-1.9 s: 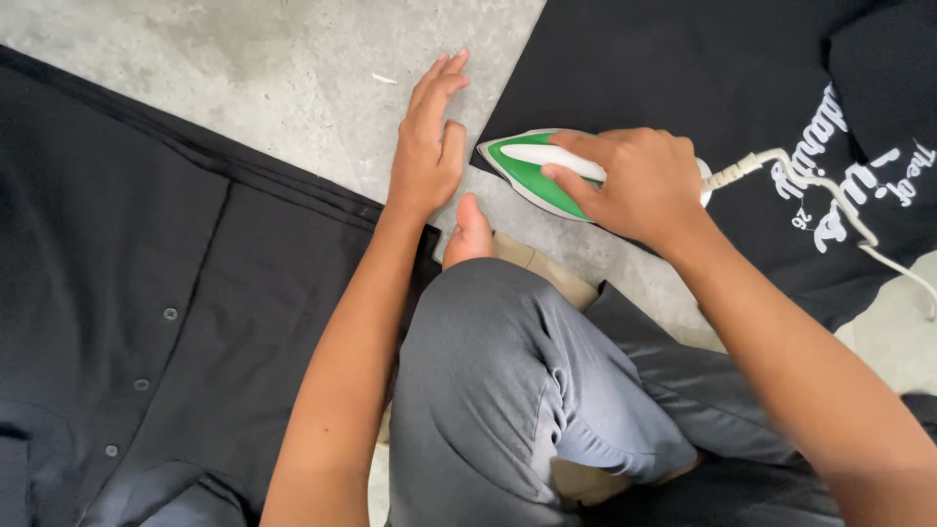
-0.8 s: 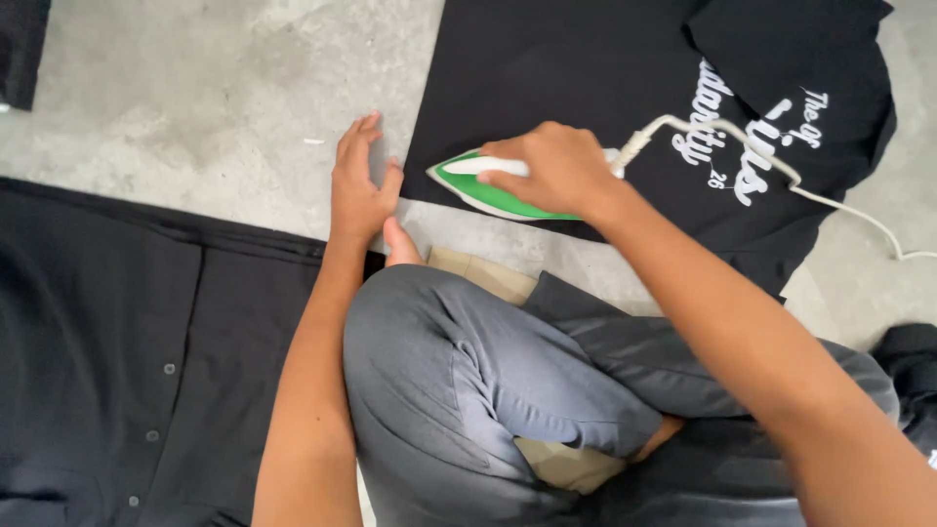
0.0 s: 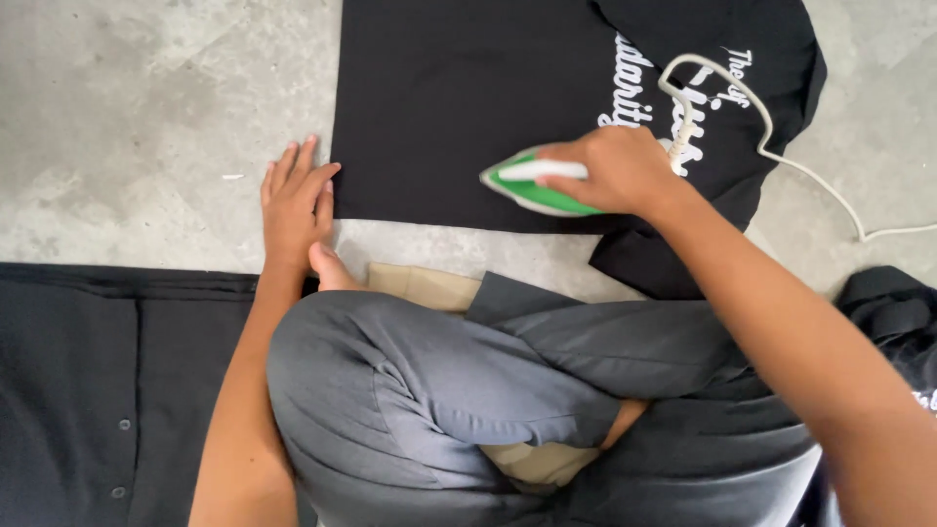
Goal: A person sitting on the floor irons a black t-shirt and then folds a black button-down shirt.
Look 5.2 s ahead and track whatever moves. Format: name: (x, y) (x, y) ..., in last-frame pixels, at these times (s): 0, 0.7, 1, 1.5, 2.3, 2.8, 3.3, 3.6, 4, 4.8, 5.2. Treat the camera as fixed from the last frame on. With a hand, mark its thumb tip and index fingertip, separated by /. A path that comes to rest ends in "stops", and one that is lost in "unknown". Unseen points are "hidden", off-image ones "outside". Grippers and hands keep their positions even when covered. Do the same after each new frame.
green and white iron: (571, 181) (500, 184) (471, 169) (471, 103) (457, 70) (445, 98) (502, 134) (454, 81) (416, 72) (396, 116) (383, 158)
left hand: (330, 183)/(337, 167) (325, 181)/(331, 164) (322, 183)/(332, 161) (317, 183)/(325, 159) (310, 188)/(326, 159) (322, 177)/(326, 161) (317, 172)/(319, 154) (308, 175)/(305, 150) (304, 176)/(304, 149) (304, 180)/(289, 139) (299, 191)/(277, 135)
right hand: (552, 181)/(542, 161) (476, 187)/(470, 168) (444, 164)/(441, 147) (438, 68)/(446, 53) (424, 43)/(428, 31) (415, 77)/(416, 63) (477, 122)/(478, 105) (422, 46)/(431, 33) (383, 36)/(395, 24) (361, 96)/(364, 82) (352, 157)/(348, 142)

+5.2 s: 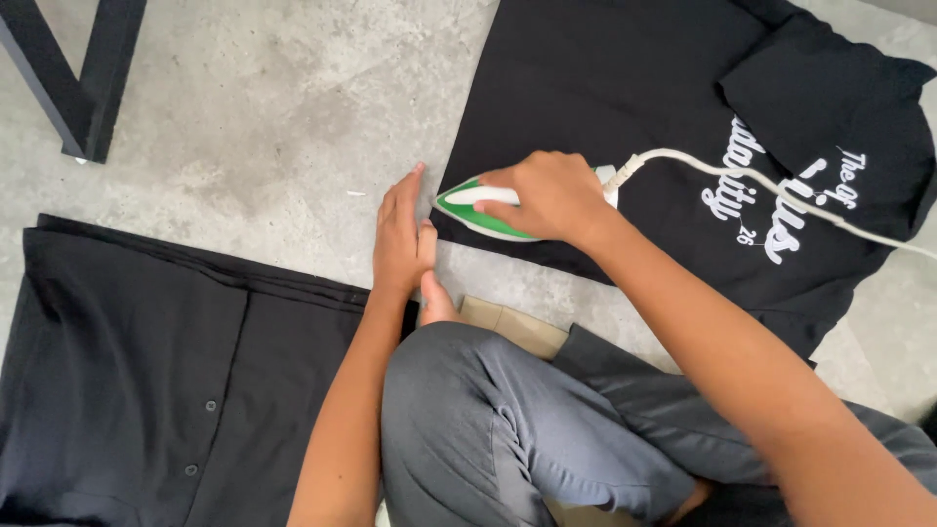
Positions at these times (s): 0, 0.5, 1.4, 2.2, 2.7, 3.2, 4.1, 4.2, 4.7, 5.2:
green and white iron: (518, 205) (517, 203) (518, 215) (541, 174) (549, 140) (545, 133) (637, 213) (635, 206) (668, 214) (677, 227)
left hand: (428, 221)/(420, 168) (425, 223)/(420, 170) (426, 225)/(421, 172) (427, 226)/(418, 174) (427, 229)/(424, 174) (428, 231)/(424, 175) (433, 223)/(444, 183) (434, 222)/(446, 185) (434, 226)/(451, 196) (431, 225)/(450, 196)
right hand: (490, 202)/(486, 184) (488, 191)/(490, 176) (491, 219)/(487, 201) (511, 150)/(516, 142) (523, 105)/(533, 91) (519, 99)/(527, 85) (609, 202)/(612, 181) (606, 189)/(610, 169) (642, 194)/(644, 175) (651, 208)/(658, 189)

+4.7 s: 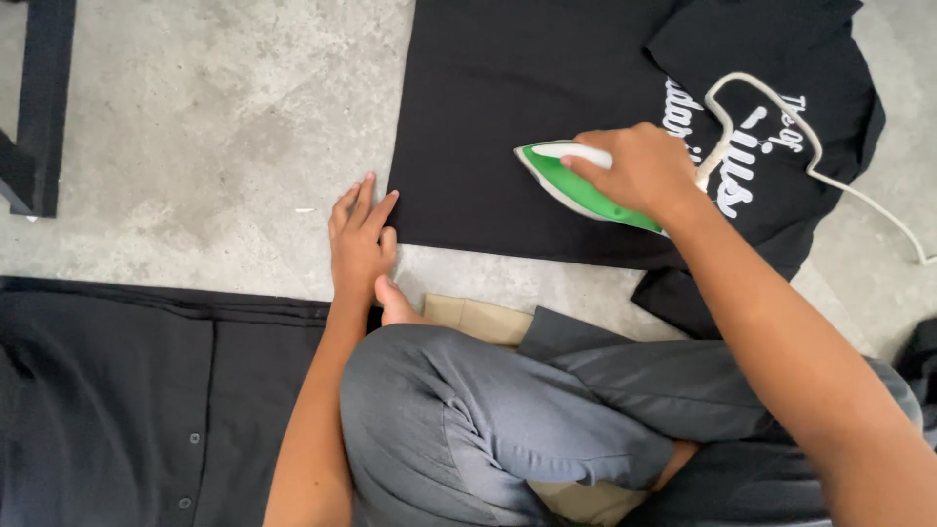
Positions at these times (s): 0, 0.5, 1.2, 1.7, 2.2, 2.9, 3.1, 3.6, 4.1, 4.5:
green and white iron: (602, 183) (612, 194) (561, 204) (510, 204) (493, 208) (559, 212) (570, 202) (577, 213) (630, 230) (664, 223)
left hand: (384, 224)/(397, 193) (382, 224)/(396, 193) (384, 223)/(396, 192) (382, 226)/(379, 187) (379, 227)/(374, 188) (380, 225)/(391, 194) (380, 225)/(390, 194) (377, 224)/(387, 191) (379, 224)/(390, 192) (403, 216)/(393, 193)
right hand: (573, 167)/(575, 149) (583, 179)/(590, 160) (531, 197)/(535, 183) (480, 200)/(485, 187) (462, 207)/(465, 192) (530, 212)/(532, 194) (543, 193)/(547, 177) (549, 213)/(546, 195) (606, 236)/(600, 213) (638, 228)/(634, 208)

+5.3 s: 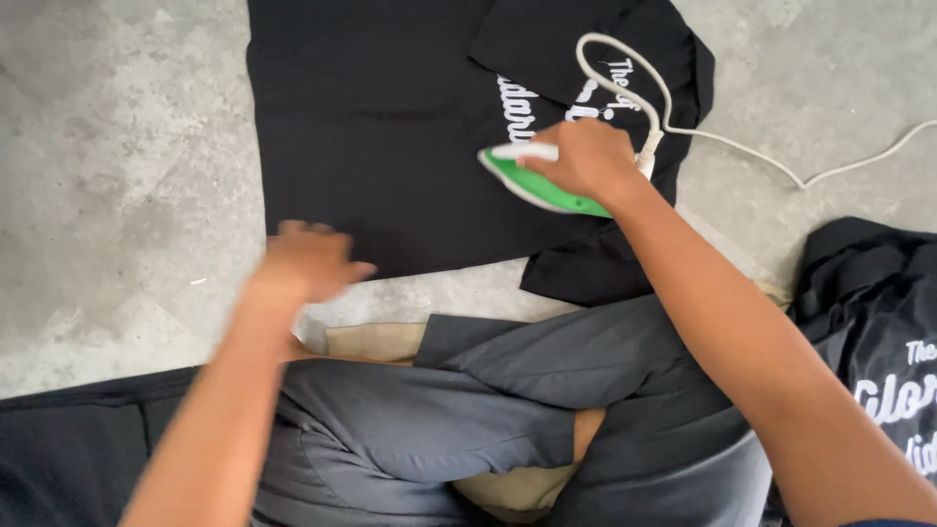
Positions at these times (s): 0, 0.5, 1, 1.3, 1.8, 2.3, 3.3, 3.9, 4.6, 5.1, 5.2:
green and white iron: (561, 176) (584, 149) (530, 157) (511, 133) (552, 158) (594, 149) (591, 142) (573, 147) (589, 159) (627, 145) (629, 143)
left hand: (364, 268)/(344, 256) (564, 278)/(574, 236) (563, 277)/(566, 240) stops
right hand: (524, 161)/(533, 148) (555, 125)/(571, 108) (525, 154)/(522, 129) (502, 126)/(502, 97) (551, 147)/(536, 129) (603, 147)/(590, 125) (589, 133)/(583, 108) (572, 140)/(566, 116) (588, 155)/(579, 132) (644, 142)/(623, 110) (642, 140)/(635, 106)

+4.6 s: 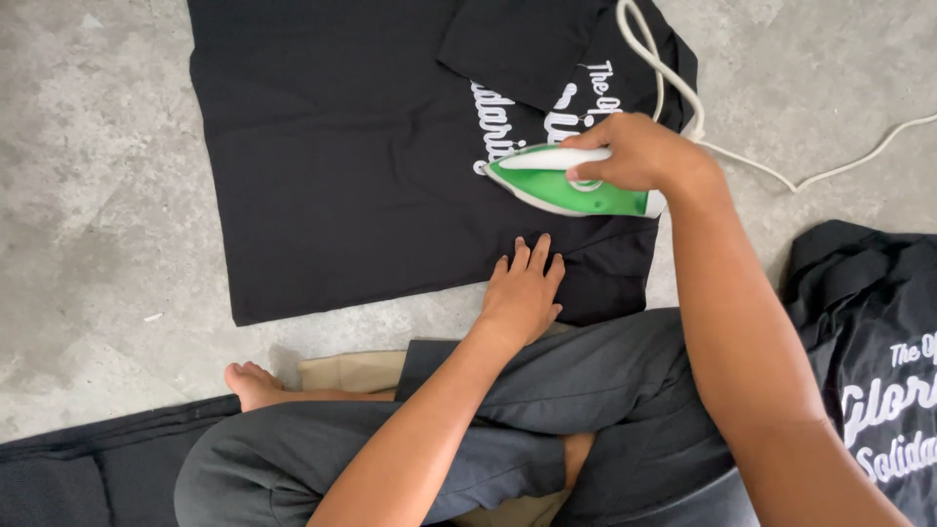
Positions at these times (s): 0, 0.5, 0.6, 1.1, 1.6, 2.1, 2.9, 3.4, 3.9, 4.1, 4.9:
green and white iron: (577, 179) (616, 163) (618, 161) (589, 152) (540, 158) (533, 173) (523, 167) (493, 174) (471, 188) (468, 160) (457, 177)
left hand: (556, 307)/(556, 258) (553, 303)/(553, 251) (553, 304)/(553, 251) (552, 304)/(553, 251) (550, 306)/(552, 258) (549, 304)/(552, 256) (549, 303)/(551, 256) (547, 303)/(550, 256) (548, 307)/(555, 259) (550, 308)/(557, 262) (256, 274)/(227, 225)
right hand: (577, 175)/(566, 149) (634, 161)/(611, 127) (631, 158)/(623, 121) (594, 139)/(588, 109) (535, 148)/(527, 116) (529, 163)/(522, 137) (516, 151)/(506, 125) (486, 165)/(477, 135) (461, 187)/(445, 163) (455, 149)/(450, 115) (446, 169)/(438, 141)

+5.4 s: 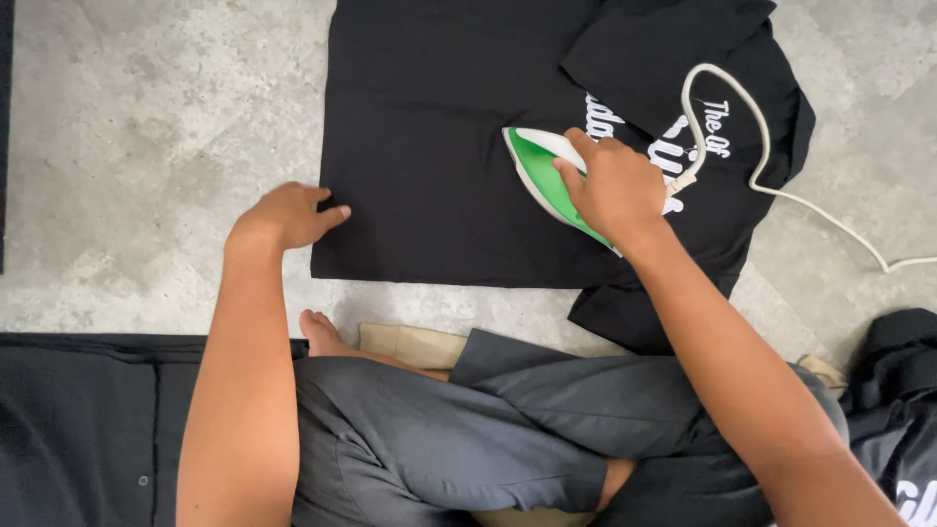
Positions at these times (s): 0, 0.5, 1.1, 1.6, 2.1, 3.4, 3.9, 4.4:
green and white iron: (574, 181) (558, 164) (470, 149) (468, 150) (441, 164) (446, 178) (500, 219) (493, 236)
left hand: (342, 210)/(321, 196) (337, 158)/(319, 157) (326, 154)/(326, 158) (330, 159)/(331, 163) (332, 161)/(326, 167) (330, 197)/(316, 192) (333, 200)/(325, 199) (331, 200)/(324, 199)
right hand: (562, 165)/(568, 135) (545, 151)/(543, 122) (450, 132)/(451, 107) (445, 133)/(446, 109) (418, 152)/(416, 131) (426, 176)/(419, 151) (495, 229)/(482, 203) (480, 246)/(470, 219)

